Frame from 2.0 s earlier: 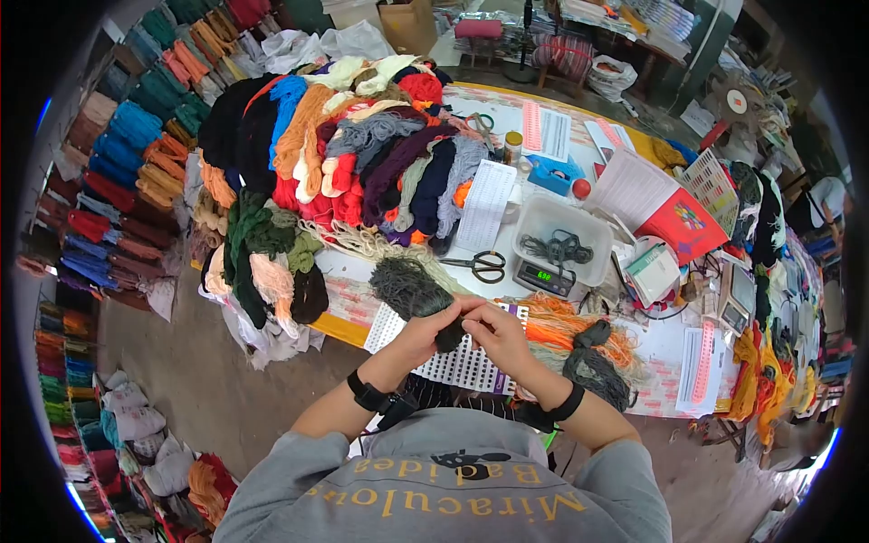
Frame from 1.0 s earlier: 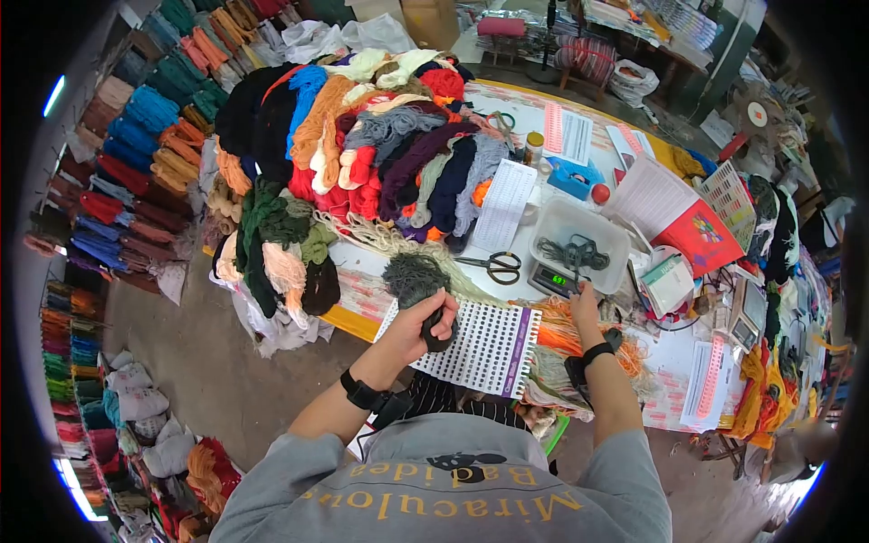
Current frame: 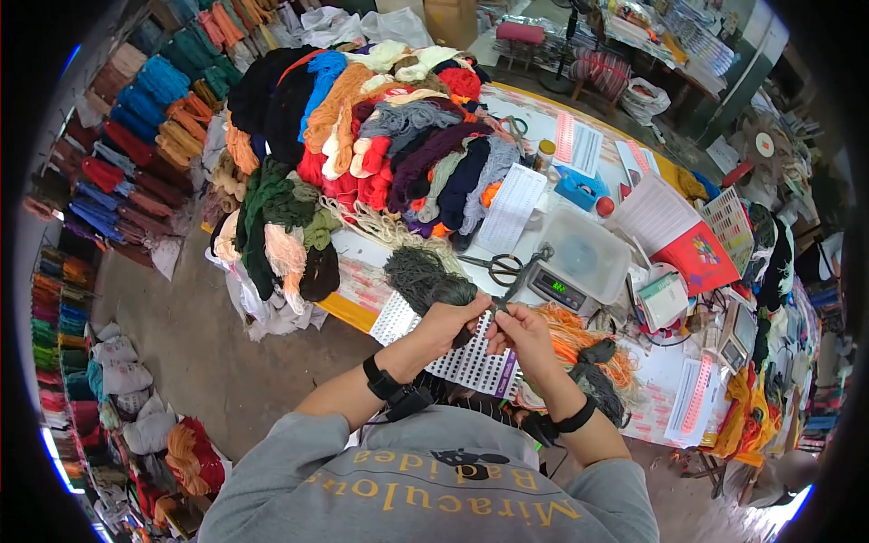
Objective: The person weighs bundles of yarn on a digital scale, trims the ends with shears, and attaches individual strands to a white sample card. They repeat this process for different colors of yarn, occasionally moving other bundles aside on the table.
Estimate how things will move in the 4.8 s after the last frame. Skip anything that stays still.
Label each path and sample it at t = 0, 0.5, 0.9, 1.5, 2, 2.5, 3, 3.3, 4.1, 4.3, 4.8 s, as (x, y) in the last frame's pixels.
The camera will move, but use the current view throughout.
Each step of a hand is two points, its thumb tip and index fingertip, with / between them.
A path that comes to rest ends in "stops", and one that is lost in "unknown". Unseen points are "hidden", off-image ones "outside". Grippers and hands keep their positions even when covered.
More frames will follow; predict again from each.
large dark grey-green yarn bundle: (433, 288) (434, 286) (435, 288) (434, 288) (435, 285) (437, 286) (436, 300) (433, 301) (321, 273) (351, 273) (395, 296)
small bunch of dark grey-green yarn strands: (517, 282) (515, 281) (518, 284) (517, 286) (519, 285) (516, 283) (524, 283) (504, 291) (651, 374) (652, 314) (622, 269)
left hand: (486, 297)/(486, 308) (479, 289)/(486, 298) (487, 297)/(493, 304) (481, 294)/(489, 303) (485, 294)/(492, 305) (471, 283)/(490, 287) (464, 280)/(497, 273) (455, 279)/(494, 281) (267, 225)/(285, 212) (326, 227)/(339, 232) (364, 256)/(377, 266)
right hand: (501, 314)/(495, 319) (516, 307)/(506, 311) (504, 315)/(500, 320) (508, 312)/(501, 321) (511, 311)/(505, 321) (533, 303)/(523, 310) (545, 285)/(536, 294) (494, 337)/(494, 346) (697, 348)/(690, 352) (725, 302)/(715, 303) (713, 244)/(704, 242)

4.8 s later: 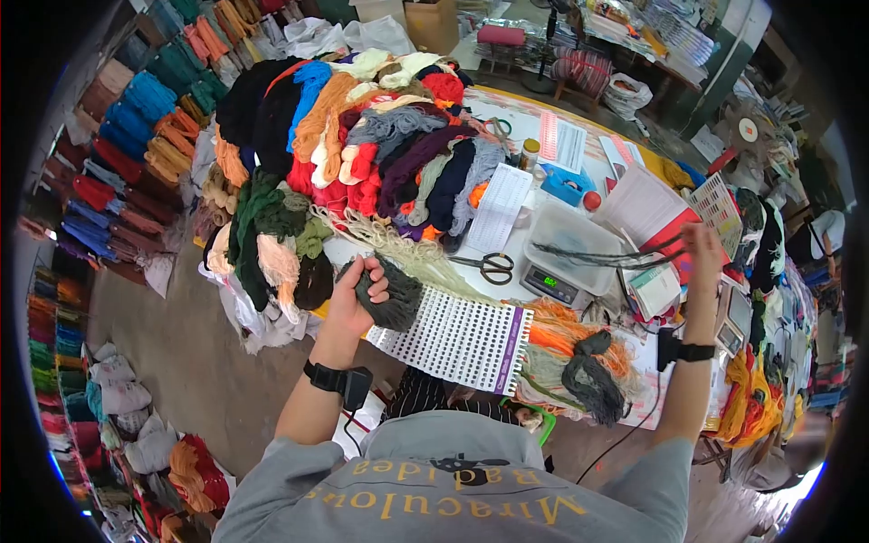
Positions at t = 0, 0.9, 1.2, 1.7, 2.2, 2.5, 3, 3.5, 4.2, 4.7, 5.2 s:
large dark grey-green yarn bundle: (390, 295) (416, 307) (421, 305) (408, 307) (423, 307) (421, 307) (423, 304) (424, 298) (374, 292) (365, 269) (402, 290)
small bunch of dark grey-green yarn strands: (611, 258) (569, 261) (569, 261) (569, 261) (546, 261) (466, 326) hidden hidden (599, 354) (653, 284) (567, 244)
left hand: (357, 257)/(371, 265) (399, 268)/(429, 271) (412, 267)/(429, 279) (391, 278)/(421, 282) (432, 273)/(471, 269) (419, 270)/(462, 275) (452, 285)/(485, 285) (450, 273)/(478, 271) (265, 234)/(269, 237) (346, 229)/(354, 238) (384, 262)/(400, 270)
right hand: (699, 225)/(690, 225) (563, 339)/(564, 333) (562, 327)/(565, 315) (554, 299)/(562, 288) (504, 279)/(503, 287) (477, 330)/(473, 318) (471, 315)/(474, 308) (491, 307)/(484, 313) (687, 369)/(681, 372) (724, 271)/(715, 269) (637, 228)/(632, 226)

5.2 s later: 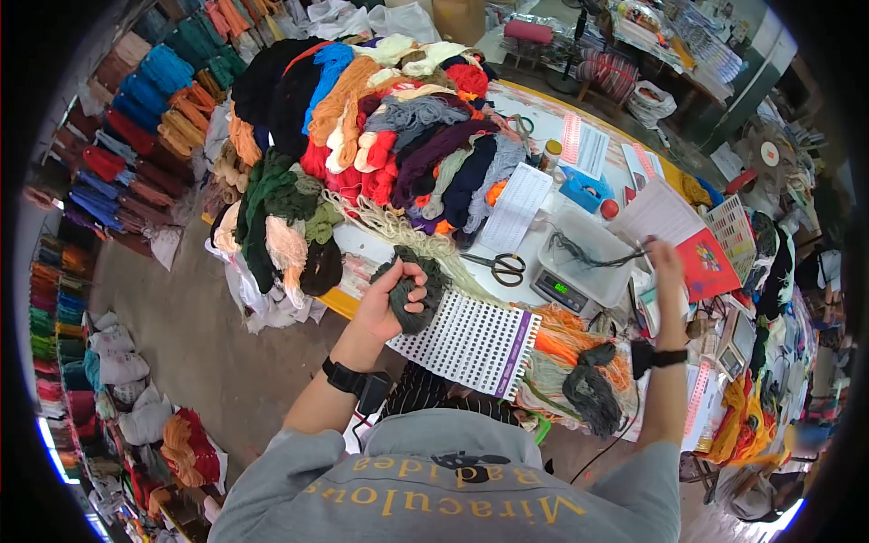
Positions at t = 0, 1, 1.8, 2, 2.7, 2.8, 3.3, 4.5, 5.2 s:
large dark grey-green yarn bundle: (413, 292) (458, 295) (444, 290) (443, 290) (421, 303) (415, 303) (403, 303) (437, 293) (430, 296)
left hand: (397, 261)/(412, 271) (497, 298)/(520, 307) (472, 279)/(495, 286) (470, 278)/(493, 285) (378, 285)/(382, 292) (365, 290)/(369, 294) (343, 285)/(349, 287) (411, 266)/(428, 282) (398, 284)/(415, 300)
right hand: (656, 247)/(651, 244) (501, 326)/(500, 322) (512, 323)/(507, 328) (510, 323)/(506, 329) (671, 206)/(660, 206) (697, 190)/(687, 186) (755, 186)/(747, 178) (568, 343)/(570, 337) (580, 316)/(586, 299)

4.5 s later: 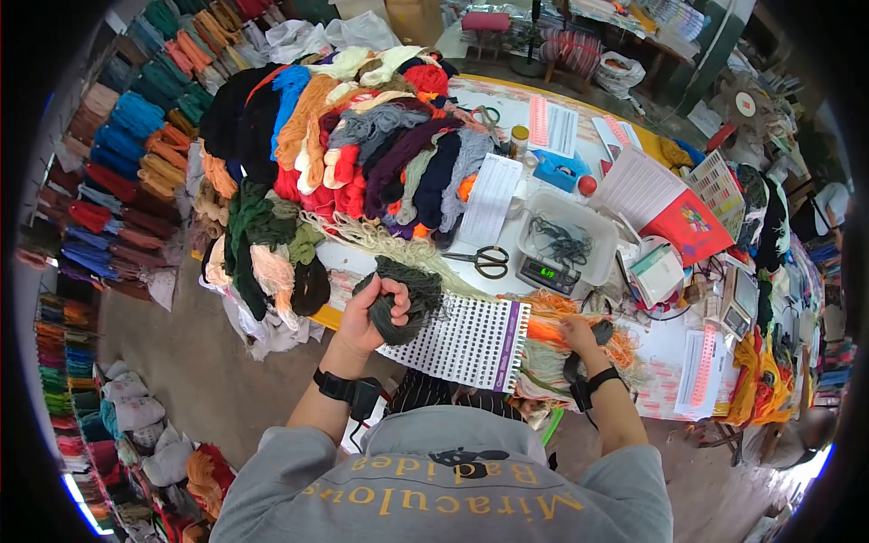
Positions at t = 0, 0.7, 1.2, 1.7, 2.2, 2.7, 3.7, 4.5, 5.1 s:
large dark grey-green yarn bundle: (403, 299) (399, 302) (398, 319) (408, 339) (405, 336) (411, 327) (359, 291) (386, 303) (389, 302)
small bunch of dark grey-green yarn strands: (559, 242) (559, 242) (555, 242) (457, 358) hidden hidden (591, 331) (637, 255) (559, 245)
left hand: (375, 275)/(392, 290) (367, 295)/(384, 308) (388, 293)/(426, 286) (390, 296)/(430, 301) (433, 311)/(472, 305) (423, 297)/(464, 299) (267, 254)/(270, 261) (352, 268)/(361, 277) (381, 284)/(404, 295)
right hand: (560, 328)/(562, 321) (569, 298)/(573, 281) (563, 263)/(568, 266) (468, 354)/(472, 348) (453, 343)/(456, 333) (469, 328)/(471, 328) (677, 340)/(674, 342) (782, 251)/(773, 245) (574, 285)/(579, 285)

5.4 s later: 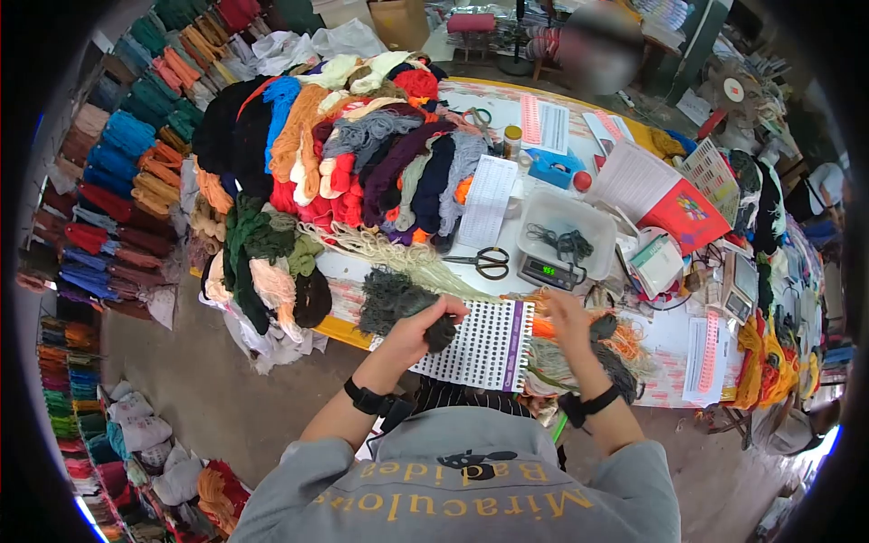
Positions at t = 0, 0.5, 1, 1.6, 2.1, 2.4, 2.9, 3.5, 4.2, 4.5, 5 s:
large dark grey-green yarn bundle: (407, 308) (414, 314) (414, 314) (409, 308) (402, 305) (403, 306) (411, 313) (400, 316) (411, 328) (383, 305) (328, 293)
small bunch of dark grey-green yarn strands: (559, 242) (559, 242) (559, 242) (559, 242) (559, 242) (559, 242) (493, 278) (484, 297) (475, 318) (573, 324) (645, 348)
left hand: (440, 300)/(461, 312) (455, 306)/(482, 307) (461, 307)/(486, 309) (445, 291)/(469, 295) (372, 278)/(410, 284) (385, 276)/(425, 274) (419, 277)/(460, 272) (433, 297)/(469, 296) (408, 296)/(418, 317) (287, 261)/(292, 268) (255, 245)/(270, 237)
right hand: (550, 306)/(548, 300) (477, 330)/(475, 329) (475, 330)/(474, 329) (497, 323)/(489, 333) (575, 289)/(580, 281) (570, 286)/(575, 280) (474, 320)/(475, 317) (449, 328)/(452, 319) (537, 310)/(533, 314) (659, 326)/(657, 331) (699, 329)/(695, 331)

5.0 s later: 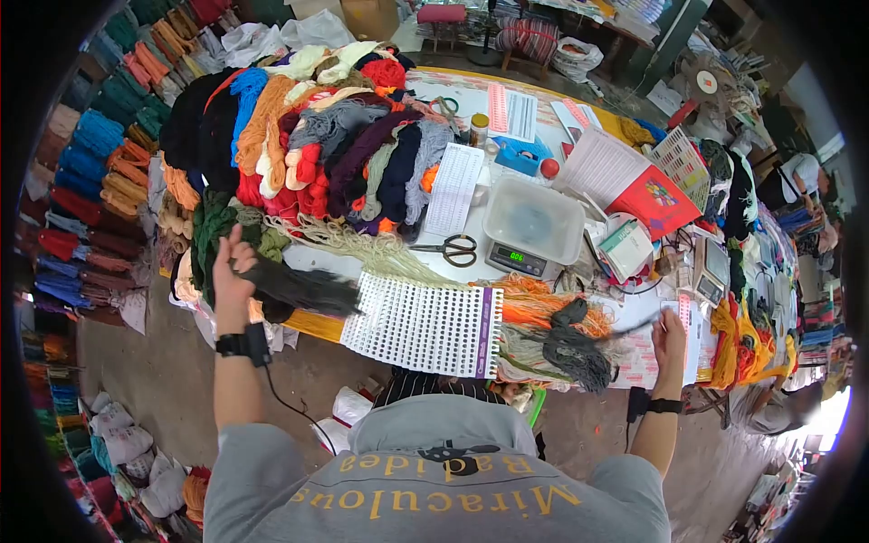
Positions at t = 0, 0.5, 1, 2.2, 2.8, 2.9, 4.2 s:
large dark grey-green yarn bundle: (296, 285) (358, 289) (363, 295) (372, 291) stops
small bunch of dark grey-green yarn strands: (618, 330) (600, 221) (523, 229) (523, 229) (523, 229) (523, 229) (471, 265)
left hand: (222, 239)/(236, 230) (315, 262)/(338, 262) (338, 273)/(364, 280) (377, 287)/(409, 296) (373, 286)/(391, 300) (401, 289)/(421, 298) (436, 295)/(438, 303)
right hand: (671, 311)/(667, 313) (735, 201)/(726, 194) (542, 262)/(544, 262) (456, 305)/(452, 306) (516, 273)/(521, 270) (491, 278)/(489, 284) (457, 306)/(452, 312)

